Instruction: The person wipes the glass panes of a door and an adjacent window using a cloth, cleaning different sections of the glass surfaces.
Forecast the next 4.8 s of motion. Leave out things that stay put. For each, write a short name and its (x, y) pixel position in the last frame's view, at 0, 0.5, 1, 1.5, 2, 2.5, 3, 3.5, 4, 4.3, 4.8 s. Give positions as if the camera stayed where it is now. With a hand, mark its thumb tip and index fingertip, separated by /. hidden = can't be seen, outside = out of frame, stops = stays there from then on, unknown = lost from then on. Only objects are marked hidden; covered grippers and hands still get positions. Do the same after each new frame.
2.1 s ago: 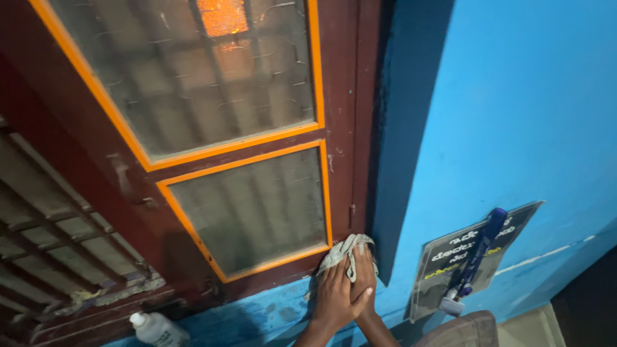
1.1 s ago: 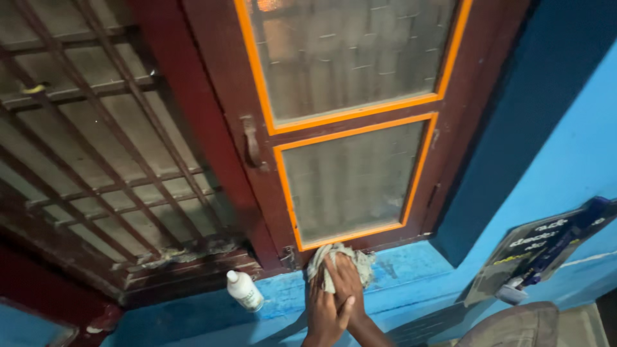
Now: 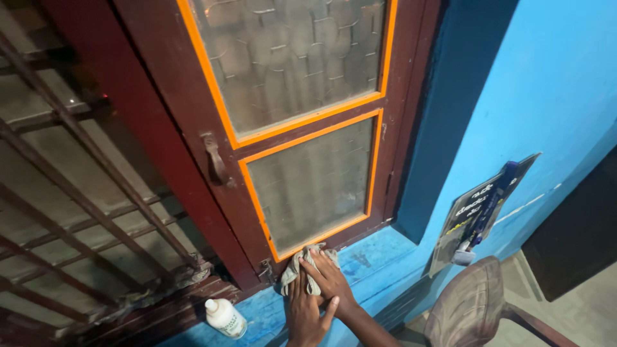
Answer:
pale green cleaning cloth: (307, 269) (329, 258) (355, 233) (333, 175) (326, 108) outside (299, 3) outside outside outside outside
left hand: (337, 300)/(324, 295) (365, 287)/(344, 265) (392, 264)/(366, 233) (370, 204)/(327, 171) (387, 139)/(325, 92) outside (337, 15)/outside outside outside unknown
right hand: (303, 296)/(304, 259) (334, 276)/(338, 245) (357, 245)/(364, 223) (329, 183)/(330, 159) (318, 114)/(322, 70) outside (291, 19)/outside (306, 14)/outside unknown

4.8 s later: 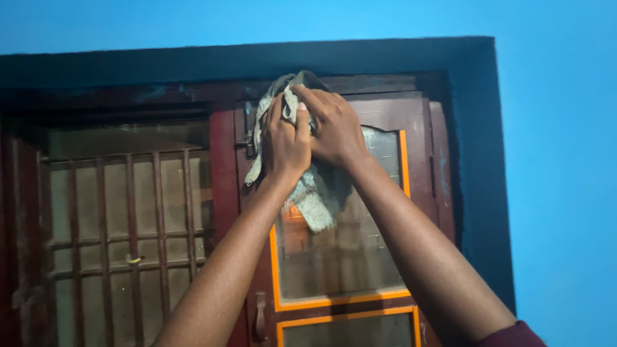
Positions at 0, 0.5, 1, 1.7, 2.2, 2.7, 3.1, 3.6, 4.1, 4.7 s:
pale green cleaning cloth: (294, 140) (340, 141) (394, 146) (398, 144) (336, 146) (282, 145) (275, 151) (273, 182) (272, 267) outside
left hand: (303, 105)/(287, 90) (355, 101)/(345, 86) (424, 93)/(411, 84) (413, 100)/(408, 97) (343, 101)/(338, 99) (275, 107)/(269, 101) (268, 114)/(265, 98) (272, 169)/(259, 142) (271, 272)/(261, 235) outside
right hand: (296, 124)/(294, 84) (348, 122)/(352, 79) (410, 110)/(424, 79) (397, 111)/(418, 83) (325, 113)/(345, 84) (261, 120)/(274, 85) (253, 125)/(264, 91) (260, 178)/(269, 140) (265, 278)/(269, 234) outside

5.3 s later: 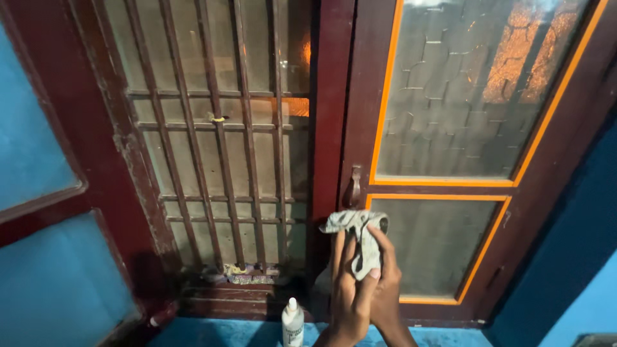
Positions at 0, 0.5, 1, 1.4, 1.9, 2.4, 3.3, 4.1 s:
pale green cleaning cloth: (359, 243) (337, 224) (359, 250) (432, 322) outside outside outside outside
maroon window shutter with orange-trimmed glass: (453, 123) (442, 130) (454, 135) (511, 151) (607, 178) outside outside outside
left hand: (373, 271)/(362, 235) (359, 253)/(342, 204) (375, 290)/(361, 241) outside/(447, 295) outside outside outside outside
right hand: (354, 261)/(373, 229) (337, 239)/(359, 203) (360, 263)/(386, 231) (436, 342)/(483, 326) outside outside outside outside

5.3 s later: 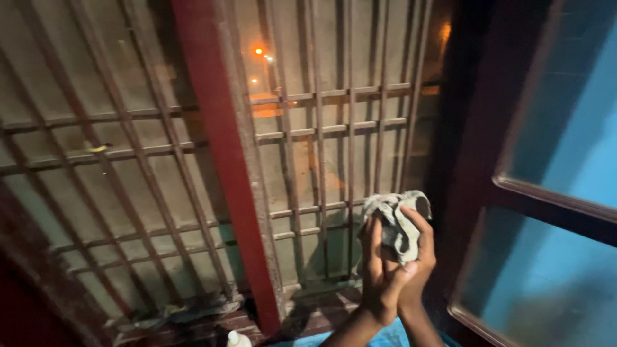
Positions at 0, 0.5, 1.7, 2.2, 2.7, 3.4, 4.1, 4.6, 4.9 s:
pale green cleaning cloth: (395, 227) (298, 135) (284, 145) (298, 132) (292, 49) (291, 38) (302, 23) stops
left hand: (409, 265)/(378, 215) (333, 176)/(296, 121) (302, 131)/(289, 118) (289, 97)/(279, 85) (298, 10)/outside outside outside outside outside
right hand: (384, 237)/(406, 210) (299, 151)/(313, 110) (296, 149)/(297, 110) (303, 135)/(312, 68) (300, 35)/outside outside outside outside outside

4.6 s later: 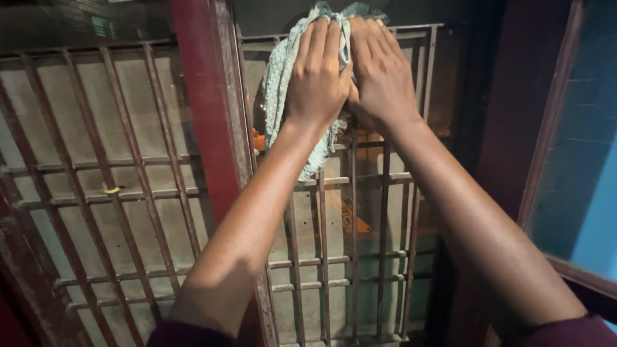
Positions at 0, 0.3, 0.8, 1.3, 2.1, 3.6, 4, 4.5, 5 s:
left hand: (348, 62)/(331, 22) (346, 69)/(334, 23) (331, 59)/(314, 22) (327, 41)/(322, 23) (342, 43)/(324, 6) (351, 28)/(343, 16) (348, 36)/(341, 6) (347, 38)/(340, 14) (344, 40)/(338, 8)
right hand: (341, 68)/(353, 20) (344, 68)/(356, 16) (341, 75)/(343, 13) (325, 41)/(332, 13) (339, 35)/(347, 7) (363, 36)/(365, 8) (363, 37)/(361, 8) (358, 41)/(360, 13) (357, 42)/(360, 14)

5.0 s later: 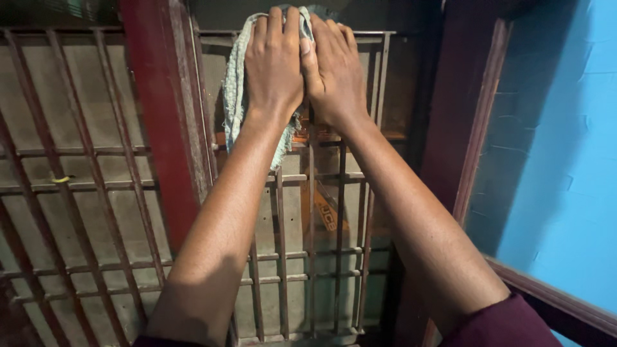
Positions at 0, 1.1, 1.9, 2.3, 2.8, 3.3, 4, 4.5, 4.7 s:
pale green cleaning cloth: (268, 83) (262, 86) (253, 89) (262, 84) (274, 75) (270, 67) (251, 93) (254, 86) (254, 101)
left hand: (300, 41)/(292, 8) (292, 42)/(289, 27) (266, 42)/(251, 12) (289, 40)/(280, 17) (334, 31)/(324, 22) (321, 31)/(313, 27) (252, 33)/(244, 6) (262, 71)/(244, 37) (264, 96)/(242, 58)
right hand: (307, 44)/(312, 16) (290, 43)/(298, 14) (261, 43)/(265, 17) (288, 40)/(293, 15) (336, 34)/(337, 11) (323, 32)/(337, 10) (254, 21)/(256, 4) (254, 67)/(263, 31) (250, 87)/(258, 50)

